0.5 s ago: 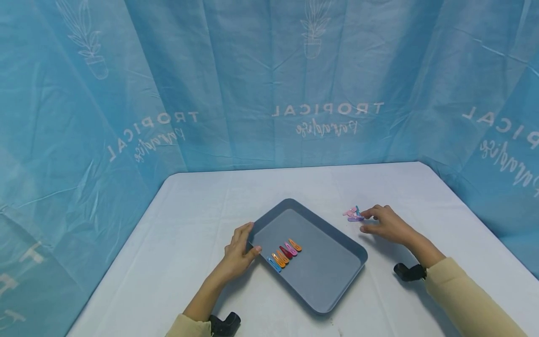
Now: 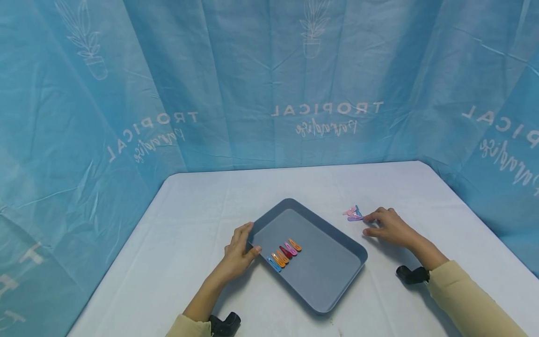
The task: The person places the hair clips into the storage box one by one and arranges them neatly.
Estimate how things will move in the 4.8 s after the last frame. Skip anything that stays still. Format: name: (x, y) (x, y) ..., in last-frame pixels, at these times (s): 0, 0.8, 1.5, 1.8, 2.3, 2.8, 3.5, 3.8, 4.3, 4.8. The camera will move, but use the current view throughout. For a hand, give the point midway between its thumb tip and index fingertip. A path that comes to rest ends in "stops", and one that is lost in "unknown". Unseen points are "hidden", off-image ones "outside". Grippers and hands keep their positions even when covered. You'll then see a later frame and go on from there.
purple hair clip: (355, 219) (356, 218) (356, 219) (356, 218) (356, 219) (356, 214) (344, 206) (335, 206) (319, 212) (307, 222)
right hand: (357, 226) (351, 220) (349, 217) (348, 217) (348, 218) (349, 213) (337, 205) (328, 206) (311, 212) (298, 221)

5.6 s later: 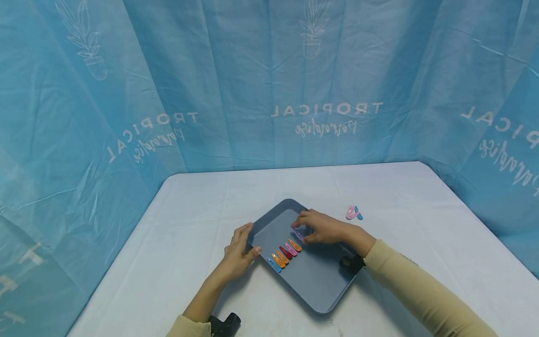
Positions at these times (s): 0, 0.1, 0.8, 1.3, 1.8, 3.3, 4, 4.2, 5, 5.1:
right hand: (291, 235) (291, 236) (290, 241) (290, 242) (290, 242) (330, 201) (343, 211) (346, 213) stops

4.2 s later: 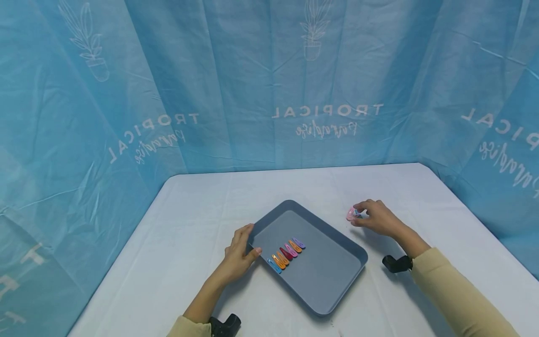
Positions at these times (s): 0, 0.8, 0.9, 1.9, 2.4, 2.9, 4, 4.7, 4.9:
pink hair clip: (352, 215) (352, 215) (352, 215) (352, 216) (352, 215) (352, 216) (353, 217) (348, 209) (344, 207)
right hand: (346, 214) (349, 218) (349, 218) (346, 215) (344, 215) (344, 215) (345, 216) (340, 208) (336, 206)

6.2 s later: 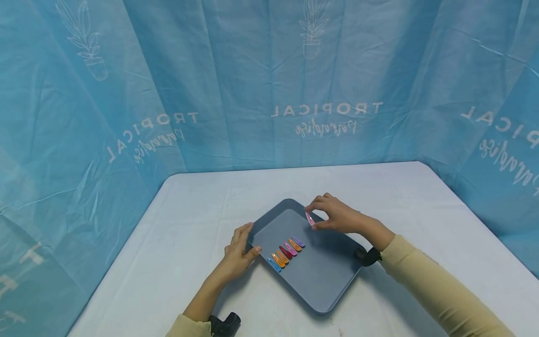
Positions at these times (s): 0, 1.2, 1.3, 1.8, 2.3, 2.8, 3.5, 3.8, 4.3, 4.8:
pink hair clip: (310, 219) (303, 232) (302, 234) stops
right hand: (303, 219) (294, 231) (293, 233) (293, 236) (293, 238) (294, 237) (301, 218) (313, 208) (328, 208) (334, 216)

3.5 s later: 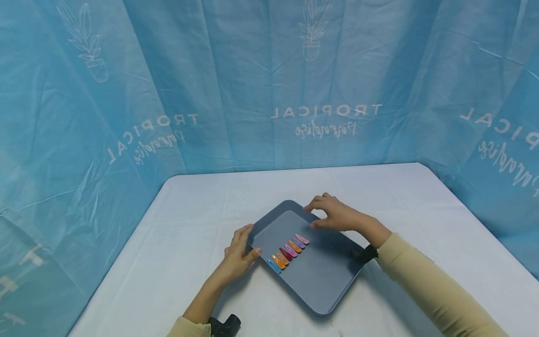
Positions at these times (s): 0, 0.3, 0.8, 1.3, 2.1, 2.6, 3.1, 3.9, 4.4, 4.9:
right hand: (301, 219) (313, 209) (328, 209) (333, 217) (343, 220) (342, 215) (339, 213) (339, 211) (339, 211) (338, 207)

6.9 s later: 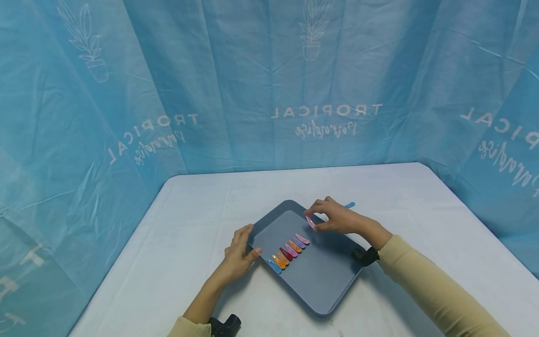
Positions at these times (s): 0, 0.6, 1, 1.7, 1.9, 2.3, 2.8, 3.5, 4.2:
pink hair clip: (311, 222) (308, 230) (306, 234) stops
right hand: (303, 221) (299, 229) (299, 232) (298, 235) (297, 235) (298, 233) (306, 215) (325, 201) (342, 202)

